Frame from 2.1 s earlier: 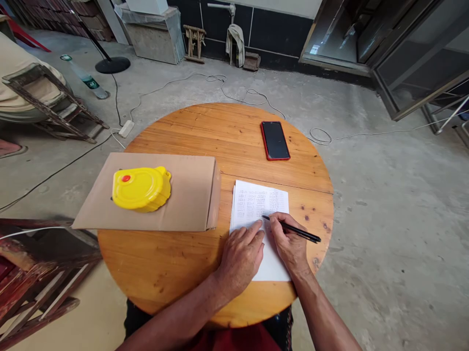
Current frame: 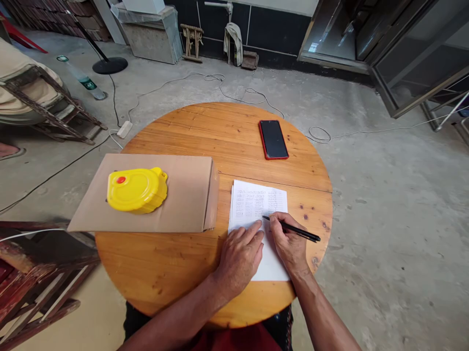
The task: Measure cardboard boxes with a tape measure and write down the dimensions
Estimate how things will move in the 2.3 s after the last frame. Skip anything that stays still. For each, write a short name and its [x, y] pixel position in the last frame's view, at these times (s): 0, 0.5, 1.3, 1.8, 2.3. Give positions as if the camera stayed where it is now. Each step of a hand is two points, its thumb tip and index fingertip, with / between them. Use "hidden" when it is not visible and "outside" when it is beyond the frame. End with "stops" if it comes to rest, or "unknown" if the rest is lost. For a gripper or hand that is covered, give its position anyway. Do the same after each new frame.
black pen: [292, 228] [304, 227] [266, 227] [244, 242] [244, 242]
left hand: [258, 242]/[265, 234] [258, 242]/[264, 234] [258, 263]/[261, 251] [232, 295]/[236, 270] [170, 302]/[175, 284]
right hand: [273, 217]/[269, 220] [282, 215]/[278, 219] [279, 218]/[265, 203] [284, 260]/[276, 245] [145, 221]/[144, 167]

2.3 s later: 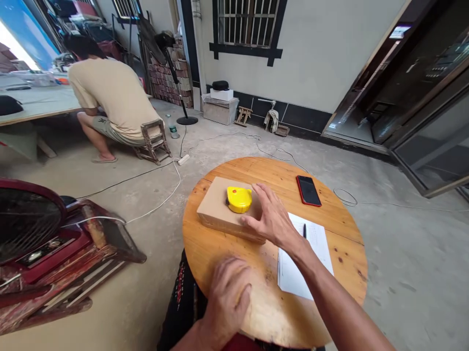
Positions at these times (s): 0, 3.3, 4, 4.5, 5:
yellow tape measure: [239, 199] [357, 250] [332, 219] [340, 229] [341, 231]
brown cardboard box: [233, 210] [233, 210] [249, 232] stops
left hand: [243, 283]/[250, 268] [205, 196]/[207, 198] [209, 215]/[207, 200] [218, 217]/[217, 207] [218, 216]/[216, 207]
right hand: [245, 218]/[251, 189] [370, 254]/[328, 236] [336, 217]/[309, 216] [343, 231]/[314, 226] [344, 234]/[314, 231]

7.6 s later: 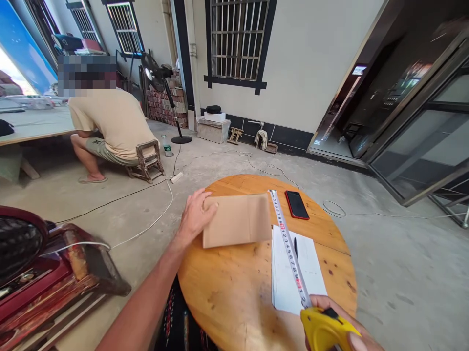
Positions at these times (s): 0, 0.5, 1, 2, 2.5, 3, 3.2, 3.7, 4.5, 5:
yellow tape measure: hidden hidden hidden [262, 303] [280, 331] [279, 338] [262, 314] [250, 279] [237, 216] [237, 216]
brown cardboard box: [237, 219] [235, 210] [237, 224] stops
left hand: [215, 206]/[213, 197] [226, 202]/[233, 193] [206, 226]/[202, 212] [211, 236]/[203, 221] [192, 233]/[186, 218] [203, 253]/[206, 245] [221, 268]/[227, 263] [225, 276]/[232, 256] [209, 255]/[200, 237] [205, 235]/[197, 223]

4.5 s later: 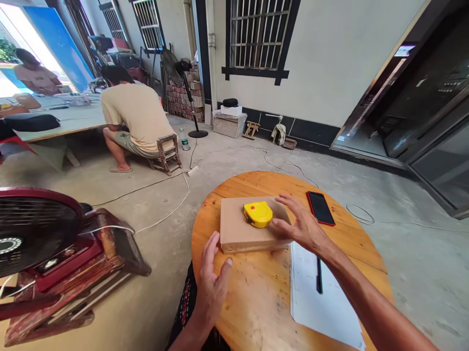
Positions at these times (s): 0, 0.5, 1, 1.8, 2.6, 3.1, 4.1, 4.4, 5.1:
black pen: [320, 273] [320, 273] [320, 273] outside [392, 328] [380, 326] [380, 336] [384, 334] [366, 300]
left hand: [226, 255]/[217, 235] [222, 233]/[213, 220] [258, 309]/[268, 293] [293, 339]/[305, 320] [291, 346]/[303, 326] [319, 340]/[330, 328] [332, 341]/[339, 324] [330, 325]/[338, 318] [328, 324]/[332, 307]
right hand: [274, 219]/[274, 200] [280, 254]/[283, 235] [340, 281]/[321, 270] outside/[443, 305] [382, 315]/[365, 302] [369, 315]/[355, 301] [358, 313]/[352, 310] [359, 309]/[354, 306] [340, 284]/[337, 290]

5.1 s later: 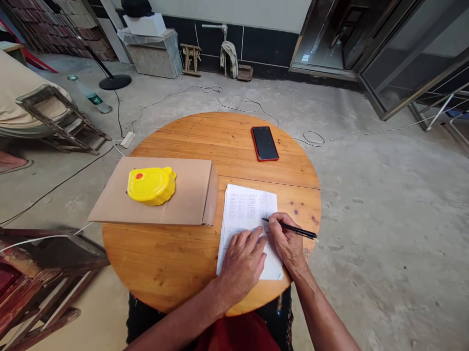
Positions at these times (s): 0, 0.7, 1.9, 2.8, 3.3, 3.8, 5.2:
black pen: [290, 227] [298, 225] [329, 227] [315, 224] [312, 224] [271, 247] [306, 216]
white paper sheets with writing: [251, 230] [251, 230] [251, 230] [251, 230] [263, 220] stops
left hand: [262, 253]/[266, 239] [258, 259]/[265, 246] [259, 257]/[267, 243] [259, 258]/[267, 243] [242, 241]/[249, 235] [242, 240]/[248, 233] [247, 243]/[254, 234]
right hand: [272, 218]/[270, 224] [279, 216]/[277, 222] [319, 212]/[313, 210] [301, 210]/[296, 207] [296, 209]/[294, 208] [256, 233]/[251, 227] [287, 208]/[285, 213]

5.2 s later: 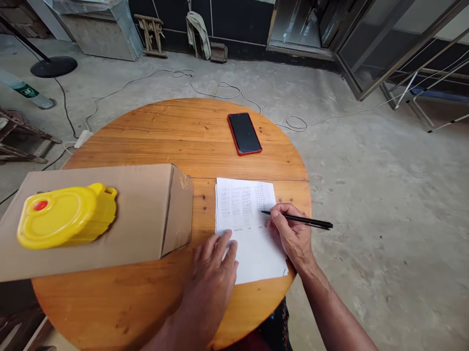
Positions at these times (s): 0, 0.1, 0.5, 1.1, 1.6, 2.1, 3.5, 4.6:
black pen: [298, 218] [298, 218] [297, 222] [305, 218] [295, 233] [286, 238] [280, 239] [280, 238]
white paper sheets with writing: [248, 227] [248, 227] [248, 227] [248, 227] [240, 238] stops
left hand: [233, 258]/[239, 245] [243, 257]/[250, 243] [249, 248]/[260, 232] [243, 255]/[254, 246] stops
right hand: [275, 211]/[273, 216] [275, 209]/[273, 215] [274, 213]/[272, 218] [284, 209]/[279, 210] [271, 224]/[269, 227] [264, 228]/[261, 233] [257, 229]/[256, 235] [258, 230]/[255, 235]

